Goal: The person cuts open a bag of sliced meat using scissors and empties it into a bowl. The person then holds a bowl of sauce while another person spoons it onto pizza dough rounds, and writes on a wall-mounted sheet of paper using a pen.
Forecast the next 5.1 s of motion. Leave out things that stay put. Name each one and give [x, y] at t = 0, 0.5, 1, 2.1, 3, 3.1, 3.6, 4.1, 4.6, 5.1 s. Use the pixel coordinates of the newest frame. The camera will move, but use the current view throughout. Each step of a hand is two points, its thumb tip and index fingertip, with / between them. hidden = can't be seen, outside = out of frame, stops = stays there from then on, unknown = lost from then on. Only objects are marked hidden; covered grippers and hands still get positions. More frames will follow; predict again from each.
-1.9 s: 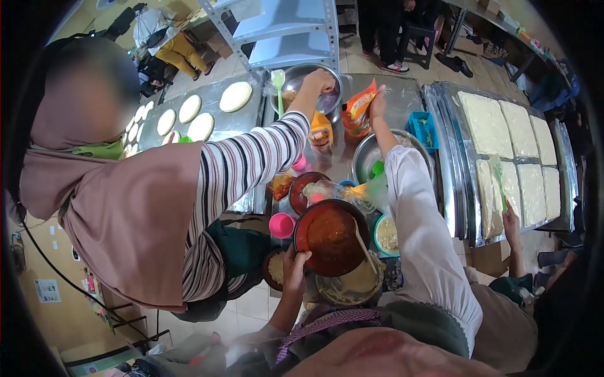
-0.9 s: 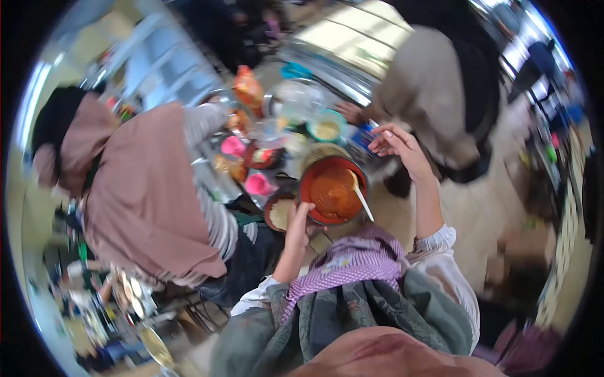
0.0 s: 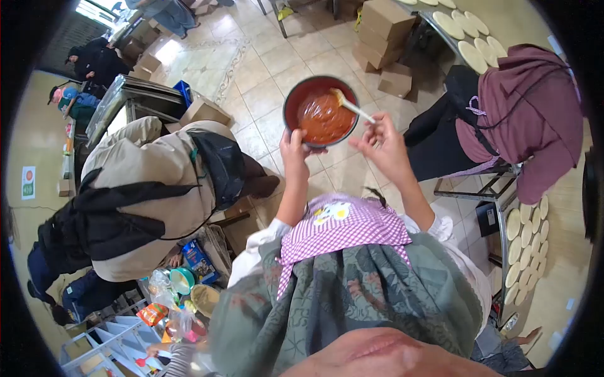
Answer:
red and black sauce bowl: [321, 111] [331, 23] outside outside outside outside outside outside outside outside
white plastic spoon: [352, 107] [347, 14] outside outside outside outside outside outside outside outside
left hand: [301, 132]/[305, 129] [314, 28]/[315, 27] outside outside outside outside outside outside outside outside
right hand: [353, 141]/[364, 122] [355, 17]/[352, 14] outside outside outside outside outside outside outside outside

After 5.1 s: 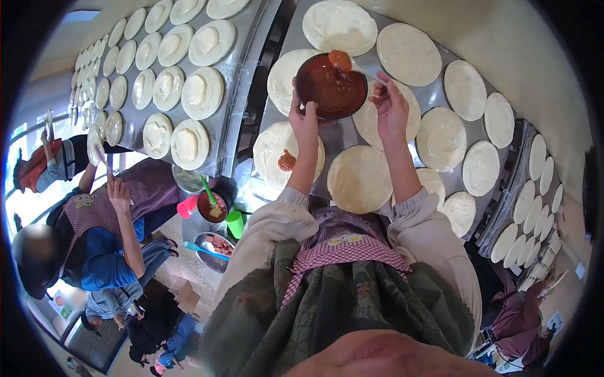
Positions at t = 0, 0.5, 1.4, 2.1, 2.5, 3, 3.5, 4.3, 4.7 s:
red and black sauce bowl: [330, 87] [324, 83] [393, 81] [390, 91] [390, 106] [338, 118] [360, 137] [349, 161] [301, 203]
white plastic spoon: [360, 71] [365, 29] [422, 81] [418, 100] [402, 112] [407, 124] [394, 144] [408, 187] [385, 196]
left hand: [313, 104]/[299, 88] [308, 100]/[293, 87] [375, 90]/[362, 71] [372, 103]/[358, 76] [371, 118]/[361, 88] [320, 134]/[305, 111] [340, 151]/[328, 122] [330, 180]/[324, 166] [294, 225]/[285, 212]
right hand: [393, 83]/[380, 75] [382, 42]/[374, 35] [445, 104]/[436, 93] [436, 118]/[429, 106] [423, 130]/[415, 119] [425, 140]/[419, 130] [414, 163]/[407, 151] [431, 203]/[420, 193] [404, 200]/[395, 193]

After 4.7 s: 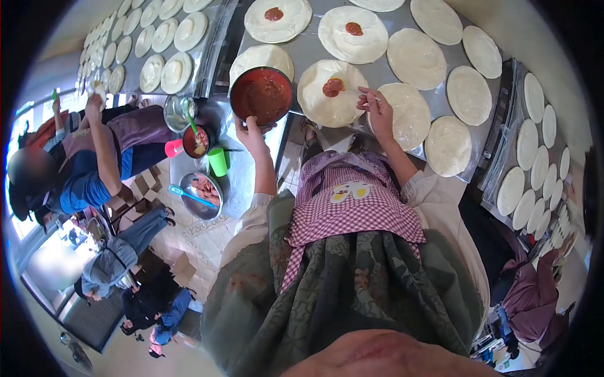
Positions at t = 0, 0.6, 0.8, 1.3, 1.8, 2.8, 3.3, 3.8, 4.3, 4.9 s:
red and black sauce bowl: [261, 96] [354, 93] [377, 95] [357, 85] [387, 94] [387, 31] [413, 39] [420, 35] [400, 18] [438, 36]
white plastic spoon: [350, 91] [381, 103] [391, 107] [423, 124] [424, 117] [439, 59] [433, 54] [426, 44] [447, 21] [446, 56]
left hand: [252, 116]/[247, 108] [337, 109]/[320, 85] [357, 107]/[347, 81] [342, 98]/[333, 84] [369, 103]/[358, 79] [372, 36]/[361, 16] [397, 44]/[391, 20] [405, 36]/[399, 15] [385, 20]/[377, 7] [425, 39]/[420, 17]
right hand: [371, 94]/[361, 89] [397, 114]/[387, 105] [414, 119]/[402, 111] [443, 141]/[434, 131] [446, 134]/[437, 124] [452, 75]/[445, 68] [443, 69]/[438, 60] [442, 61]/[435, 52] [451, 32]/[451, 25] [453, 70]/[450, 62]

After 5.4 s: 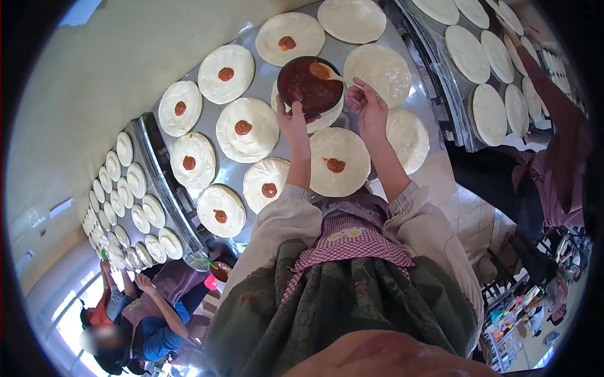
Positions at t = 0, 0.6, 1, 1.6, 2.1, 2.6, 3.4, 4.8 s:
red and black sauce bowl: [310, 86] [269, 97] [296, 82] [346, 86] [336, 93] [355, 75] [326, 57] [396, 107]
white plastic spoon: [339, 78] [306, 46] [328, 78] [374, 93] [401, 81] [373, 92] [370, 25] [407, 126]
left hand: [297, 104]/[281, 93] [262, 116]/[247, 108] [286, 101]/[266, 84] [331, 100]/[314, 82] [326, 110]/[305, 95] [346, 91]/[326, 67] [315, 73]/[300, 63] [376, 120]/[365, 88]
right hand: [367, 86]/[355, 80] [328, 51]/[321, 48] [345, 86]/[336, 80] [402, 107]/[390, 100] [410, 97]/[406, 87] [391, 101]/[381, 95] [390, 36]/[383, 31] [429, 136]/[418, 129]

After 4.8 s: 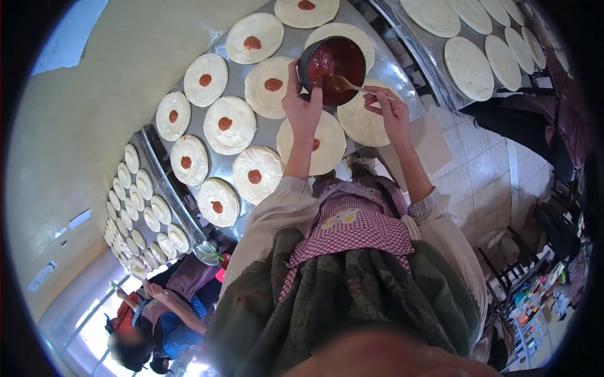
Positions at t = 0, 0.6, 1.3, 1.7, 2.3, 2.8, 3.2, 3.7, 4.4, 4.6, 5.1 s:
red and black sauce bowl: [332, 71] [318, 92] [350, 112] [345, 138] [279, 221] [252, 223] [219, 202] [221, 172] [244, 149] [243, 149] [272, 141]
white plastic spoon: [355, 88] [391, 107] [367, 123] [370, 141] [270, 175] [254, 185] [243, 197] [242, 155] [301, 109] [305, 138] [294, 132]
left hand: [314, 87]/[296, 62] [303, 111]/[288, 90] [342, 127]/[321, 99] [329, 152]/[315, 130] [280, 239]/[266, 235] [257, 240]/[246, 238] [226, 218]/[207, 213] [221, 191]/[207, 184] [240, 171]/[227, 163] [240, 169]/[228, 161] [266, 160]/[244, 145]
right hand: [380, 92]/[368, 88] [415, 117]/[405, 109] [386, 131]/[377, 126] [394, 141]/[383, 137] [280, 170]/[275, 168] [267, 171]/[262, 173] [251, 189]/[248, 190] [262, 147]/[255, 147] [325, 105]/[316, 104] [325, 138]/[317, 132] [313, 138]/[304, 132]

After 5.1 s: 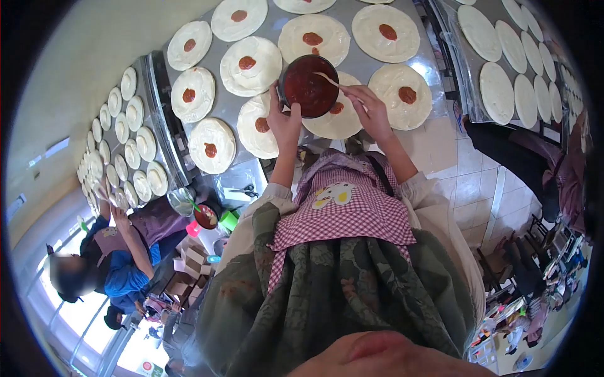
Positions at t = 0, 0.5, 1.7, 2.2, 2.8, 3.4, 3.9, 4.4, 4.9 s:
red and black sauce bowl: [309, 87] [352, 70] [363, 52] [323, 36] [237, 63] [223, 88] [233, 101] [232, 106] [225, 121]
white plastic spoon: [336, 84] [360, 90] [385, 45] [348, 45] [264, 69] [246, 78] outside outside outside
left hand: [295, 104]/[275, 82] [335, 82]/[320, 57] [339, 55]/[328, 38] [293, 46]/[281, 30] [219, 81]/[195, 69] [210, 104]/[199, 99] [218, 119]/[223, 117] [217, 125]/[221, 123] [215, 144]/[218, 138]
right hand: [355, 96]/[346, 88] [386, 95]/[374, 90] [405, 62]/[397, 54] [384, 49]/[369, 38] [290, 72]/[278, 67] [277, 75]/[267, 72] outside outside outside

